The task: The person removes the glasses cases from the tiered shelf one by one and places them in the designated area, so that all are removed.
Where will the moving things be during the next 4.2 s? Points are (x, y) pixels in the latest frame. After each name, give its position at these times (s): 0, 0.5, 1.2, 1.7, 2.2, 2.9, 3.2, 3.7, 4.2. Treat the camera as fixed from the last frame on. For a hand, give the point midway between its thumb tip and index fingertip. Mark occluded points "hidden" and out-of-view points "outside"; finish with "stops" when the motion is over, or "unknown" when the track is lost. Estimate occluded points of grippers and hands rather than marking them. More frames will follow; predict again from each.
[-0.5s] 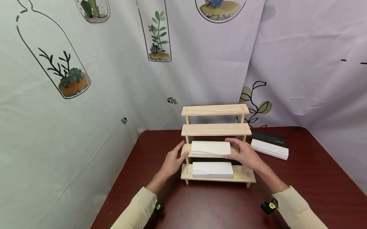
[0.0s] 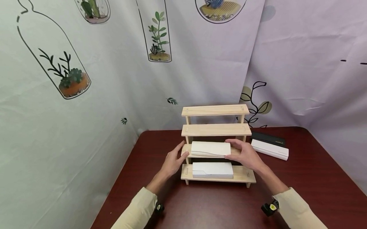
cream glasses case: (211, 149) (211, 149) (211, 150) (212, 149) (215, 148) (225, 147) (229, 146) (236, 144) (244, 143)
right hand: (224, 150) (224, 150) (225, 151) (225, 150) (229, 150) (240, 148) (244, 147) (253, 147) (261, 147)

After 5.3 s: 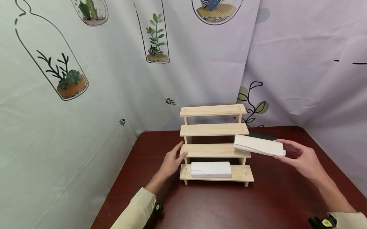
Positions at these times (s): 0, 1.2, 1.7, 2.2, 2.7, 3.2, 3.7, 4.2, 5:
cream glasses case: (259, 146) (274, 150) (272, 154) (270, 156) (270, 157) (269, 158) stops
right hand: (277, 150) (293, 157) (289, 159) (285, 161) (285, 164) (284, 165) (284, 165) stops

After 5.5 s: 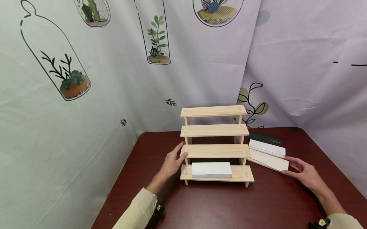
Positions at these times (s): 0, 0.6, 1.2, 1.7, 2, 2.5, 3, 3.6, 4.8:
left hand: (183, 148) (183, 148) (181, 150) (180, 160) (181, 165) (183, 167) stops
right hand: (284, 167) (289, 164) (281, 156) (266, 155) (257, 159) (245, 165) (236, 167) (228, 169) (225, 170)

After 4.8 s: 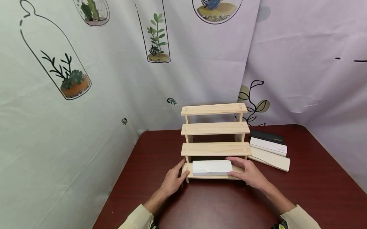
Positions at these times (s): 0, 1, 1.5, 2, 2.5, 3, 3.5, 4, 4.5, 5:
white glasses case: (212, 168) (212, 168) (213, 168) (216, 168) (221, 168) (234, 165) (253, 157) (270, 153) (280, 153) (274, 160)
right hand: (225, 168) (226, 169) (226, 169) (230, 168) (236, 168) (251, 166) (273, 162) (292, 160) (301, 161) (293, 167)

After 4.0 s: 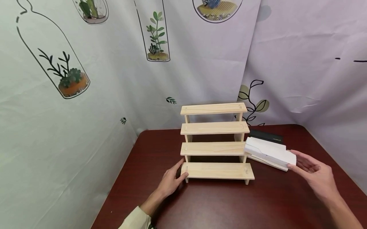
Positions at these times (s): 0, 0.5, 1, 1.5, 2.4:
white glasses case: (270, 153) (280, 153) (274, 160) (271, 167) (270, 168)
right hand: (291, 159) (301, 161) (293, 166) (288, 171) (286, 174)

